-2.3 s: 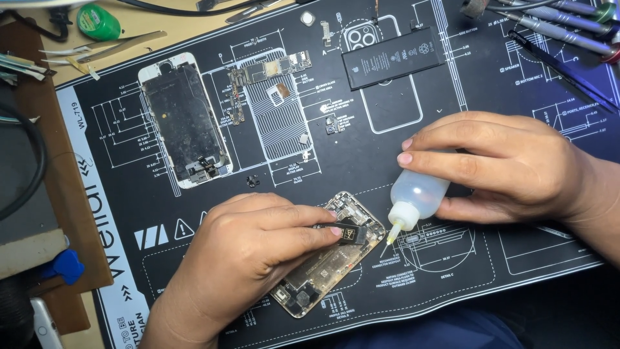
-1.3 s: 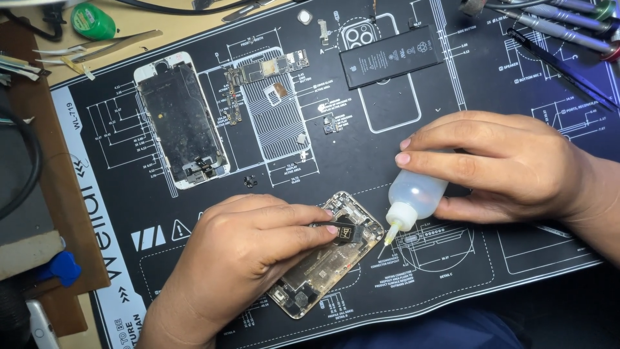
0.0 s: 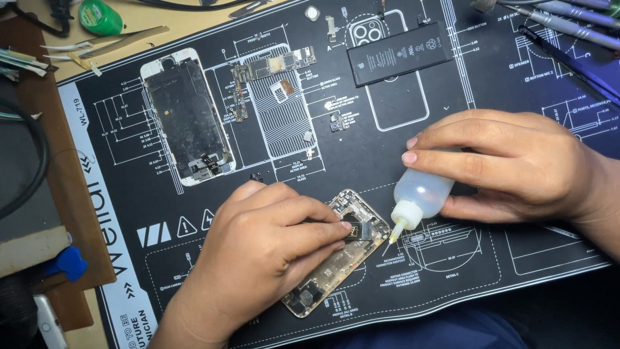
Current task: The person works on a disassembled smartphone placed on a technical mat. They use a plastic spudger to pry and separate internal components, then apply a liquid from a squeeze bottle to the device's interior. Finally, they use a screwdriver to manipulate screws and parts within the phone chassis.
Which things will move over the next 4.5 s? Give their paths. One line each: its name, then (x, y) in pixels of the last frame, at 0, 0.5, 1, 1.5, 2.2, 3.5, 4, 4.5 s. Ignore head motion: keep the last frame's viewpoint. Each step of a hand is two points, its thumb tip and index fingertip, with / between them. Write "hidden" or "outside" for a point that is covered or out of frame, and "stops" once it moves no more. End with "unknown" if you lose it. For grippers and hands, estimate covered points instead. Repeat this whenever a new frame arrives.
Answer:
translucent squeeze bottle with needle tip: (422, 191) (423, 192) (423, 191) (423, 192) (425, 179) (429, 179) stops
left hand: (345, 242)/(350, 232) (344, 243)/(349, 234) (345, 242)/(348, 233) (347, 242)/(348, 233) (343, 233)/(344, 232) stops
right hand: (419, 201)/(408, 161) (419, 200)/(409, 161) (419, 200)/(409, 161) (420, 201)/(408, 163) (433, 189)/(409, 157) (440, 184)/(409, 155) stops

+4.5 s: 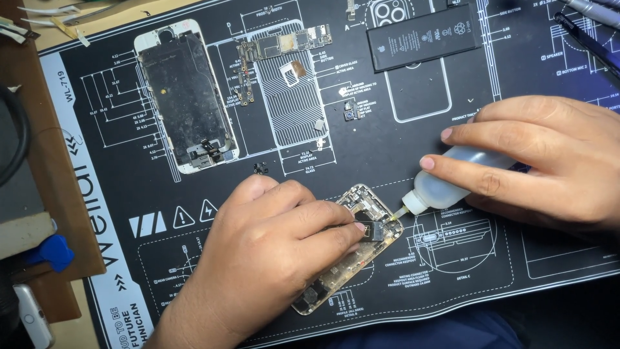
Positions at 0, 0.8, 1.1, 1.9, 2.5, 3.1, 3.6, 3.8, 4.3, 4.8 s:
translucent squeeze bottle with needle tip: (450, 180) (475, 170) (522, 142) (536, 96) (537, 84) (545, 73) (555, 2) outside stops
flat black pry tool with metal blade: (365, 230) (367, 230) (366, 231) (368, 232) (371, 231) (372, 236) (370, 239) (370, 241) (369, 241) (367, 246)
left hand: (355, 229)/(355, 229) (356, 230)/(356, 230) (354, 231)/(356, 230) (363, 234)/(353, 234) (363, 225)/(355, 234) (373, 238)/(356, 236) (371, 240)/(354, 239) (371, 242)/(353, 241) (371, 241)/(346, 243) (377, 255)/(321, 270)
right hand: (465, 181)/(430, 156) (476, 191)/(462, 128) (501, 172)/(510, 106) (508, 134)/(525, 90) (512, 124)/(541, 58) (533, 103)/(532, 34) (519, 48)/outside (514, 22)/outside (521, 46)/outside (387, 266)/(394, 239)

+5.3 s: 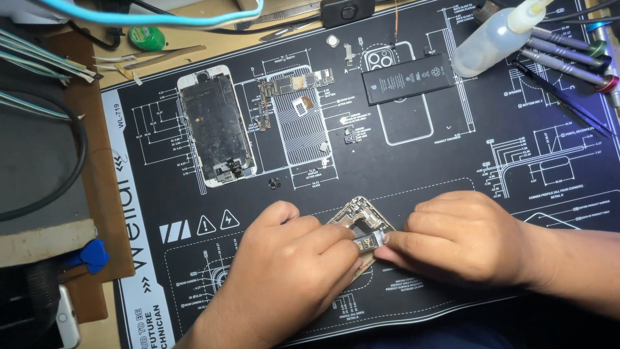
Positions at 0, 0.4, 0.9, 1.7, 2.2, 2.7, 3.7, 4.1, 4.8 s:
flat black pry tool with metal blade: (364, 243) (364, 240) (367, 239) (380, 241) (383, 242) (397, 274) (544, 204) (507, 177) (417, 202)
gold phone rear chassis: (344, 256) (344, 253) (344, 254) (354, 254) (355, 253) (353, 252) (335, 267) (391, 252) (385, 258)
left hand: (369, 249)/(331, 266) (354, 228)/(332, 267) (363, 228)/(335, 262) (384, 256)/(347, 271) (383, 260)/(365, 269) (379, 302)/(340, 203) (352, 260)/(367, 211) (385, 255)/(376, 178) (363, 257)/(365, 195)
right hand: (377, 252)/(396, 238) (384, 247)/(395, 229) (388, 244)/(395, 229) (399, 264)/(388, 245) (396, 263)/(387, 246) (412, 262)/(408, 250) (503, 194)/(499, 185) (475, 178)/(469, 164) (389, 206)/(384, 192)

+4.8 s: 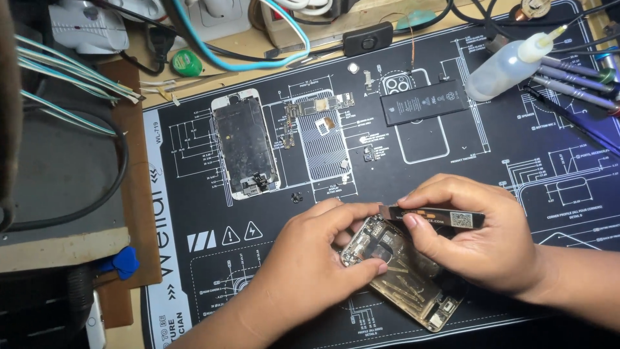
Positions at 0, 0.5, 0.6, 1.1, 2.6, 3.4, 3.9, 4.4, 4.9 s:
flat black pry tool with metal blade: (434, 216) (420, 234) (421, 234) (422, 246) (455, 208) (471, 229) (436, 249) (422, 241) (420, 242)
gold phone rear chassis: (402, 272) (401, 277) (401, 277) (401, 278) (416, 273) (421, 267) stops
left hand: (382, 269)/(384, 210) (390, 280)/(386, 215) (390, 280)/(386, 215) (391, 281)/(383, 219) (380, 247)/(373, 239) (378, 237)/(378, 236) (372, 237)/(374, 238) (370, 237)/(372, 240) (370, 238)/(371, 243)
right hand: (407, 220)/(402, 206) (393, 240)/(393, 226) (393, 241)/(392, 226) (390, 249)/(390, 231) (428, 208)/(429, 194) (441, 221)/(436, 212) (419, 251)/(424, 252) (407, 251)/(406, 234) (404, 252)/(402, 231)

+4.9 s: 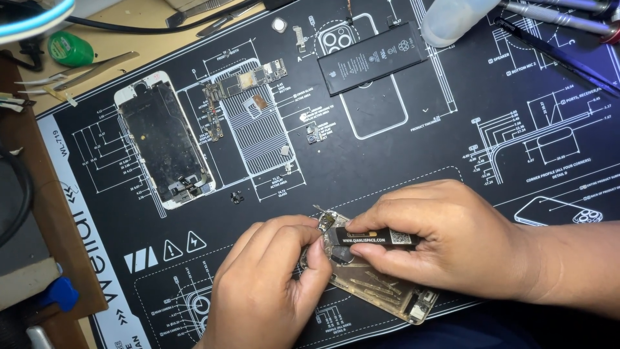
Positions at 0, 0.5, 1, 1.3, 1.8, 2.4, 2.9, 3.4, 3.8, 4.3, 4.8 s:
flat black pry tool with metal blade: (373, 238) (365, 238) (353, 236) (353, 234) (351, 230) (348, 232) (342, 237) (343, 237) (340, 238) (336, 245) (341, 241)
left hand: (315, 240)/(316, 247) (317, 242)/(317, 246) (315, 241)/(316, 246) (315, 241)/(315, 247) (311, 240)/(314, 247) (308, 239)/(312, 243) (325, 257)/(319, 251) (312, 250)/(314, 251) (308, 248)/(310, 250) (316, 269)/(320, 249) (302, 264)/(315, 238)
right hand: (355, 252)/(352, 227) (351, 256)/(346, 224) (354, 250)/(342, 215) (351, 252)/(345, 212) (351, 248)/(342, 211) (350, 247)/(341, 216) (345, 250)/(340, 217) (342, 249)/(338, 219) (340, 254)/(339, 217) (333, 256)/(339, 224) (340, 248)/(345, 231)

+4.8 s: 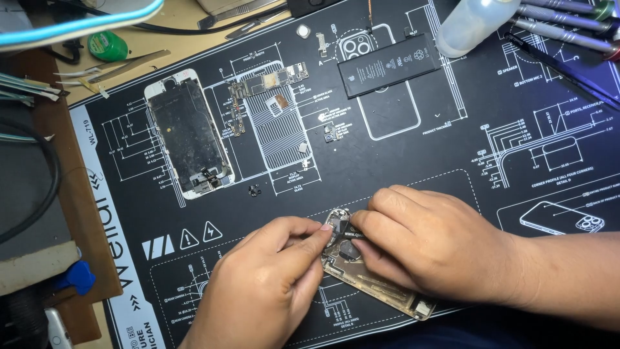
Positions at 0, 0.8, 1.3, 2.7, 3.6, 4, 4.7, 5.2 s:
flat black pry tool with metal blade: (356, 233) (359, 231) (359, 232) (366, 232) (372, 236) (411, 207) (427, 198) (437, 193)
gold phone rear chassis: (376, 264) (378, 266) (378, 265) (377, 265) (376, 266) (378, 269) (384, 276) (377, 278)
small flex cable with metal bracket: (336, 224) (337, 228) (335, 227) (341, 212) (332, 211) (324, 218) (346, 246) (381, 183)
left hand: (317, 254)/(330, 230) (313, 252)/(331, 233) (317, 253)/(330, 231) (322, 232)/(326, 227) (315, 227)/(319, 224) (312, 237)/(320, 233) (343, 265)/(341, 263) (311, 238)/(318, 224)
right hand: (355, 239)/(359, 223) (358, 239)/(355, 220) (359, 241)/(358, 222) (361, 243)/(350, 217) (375, 251)/(384, 233) (411, 222)/(396, 192) (373, 255)/(348, 227) (395, 205)/(388, 202)

